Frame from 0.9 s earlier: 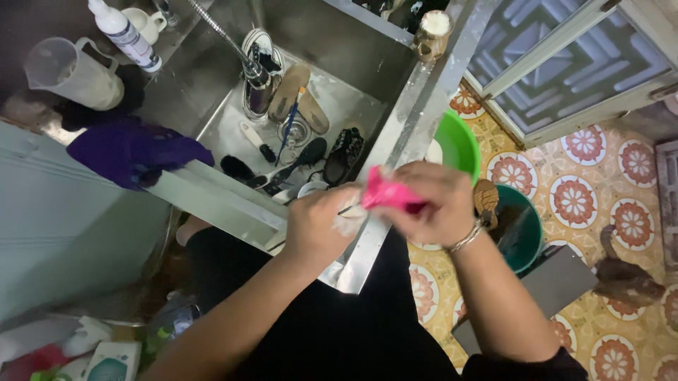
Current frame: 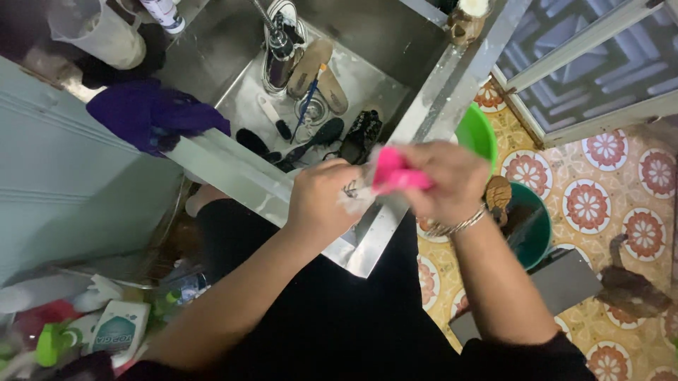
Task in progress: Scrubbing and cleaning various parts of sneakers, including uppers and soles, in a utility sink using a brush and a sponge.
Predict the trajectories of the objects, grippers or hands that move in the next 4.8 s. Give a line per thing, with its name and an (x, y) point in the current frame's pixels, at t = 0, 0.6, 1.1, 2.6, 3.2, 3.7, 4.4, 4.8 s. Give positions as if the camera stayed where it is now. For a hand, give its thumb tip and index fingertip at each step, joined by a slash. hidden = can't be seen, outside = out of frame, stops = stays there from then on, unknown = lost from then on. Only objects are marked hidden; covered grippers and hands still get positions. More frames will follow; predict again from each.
pink scrub brush: (396, 174) (393, 176) (374, 182) (361, 196) (341, 199) (332, 184) (332, 191) (328, 203)
black canvas sneaker with white sole: (361, 193) (359, 188) (347, 193) (337, 201) (319, 213) (309, 210) (314, 225) (308, 233)
left hand: (367, 198)/(360, 179) (375, 192)/(360, 178) (374, 190)/(364, 178) (359, 194)/(351, 174) (338, 213)/(321, 194) (314, 225)/(304, 205) (307, 256)/(301, 232) (300, 261)/(296, 235)
right hand: (390, 172)/(393, 151) (384, 176)/(385, 159) (368, 185)/(374, 157) (360, 196)/(358, 171) (335, 202)/(335, 180) (325, 191)/(330, 162) (322, 204)/(327, 178) (318, 215)/(326, 192)

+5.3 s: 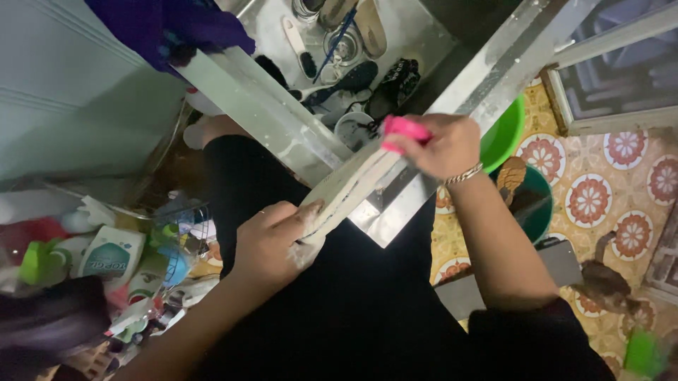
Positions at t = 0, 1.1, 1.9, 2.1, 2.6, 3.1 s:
pink scrub brush: (404, 132) (380, 167) (408, 133) (368, 163) outside outside
black canvas sneaker with white sole: (347, 190) (342, 202) (342, 191) (329, 193) (338, 79) (396, 44)
left hand: (317, 237)/(320, 203) (318, 238)/(320, 203) (312, 232)/(312, 197) (309, 221)/(309, 188) (310, 59)/(303, 29) outside
right hand: (385, 142)/(401, 127) (364, 176)/(381, 159) (394, 138)/(409, 130) (357, 172)/(367, 148) (361, 70)/(351, 40) (388, 26)/(413, 24)

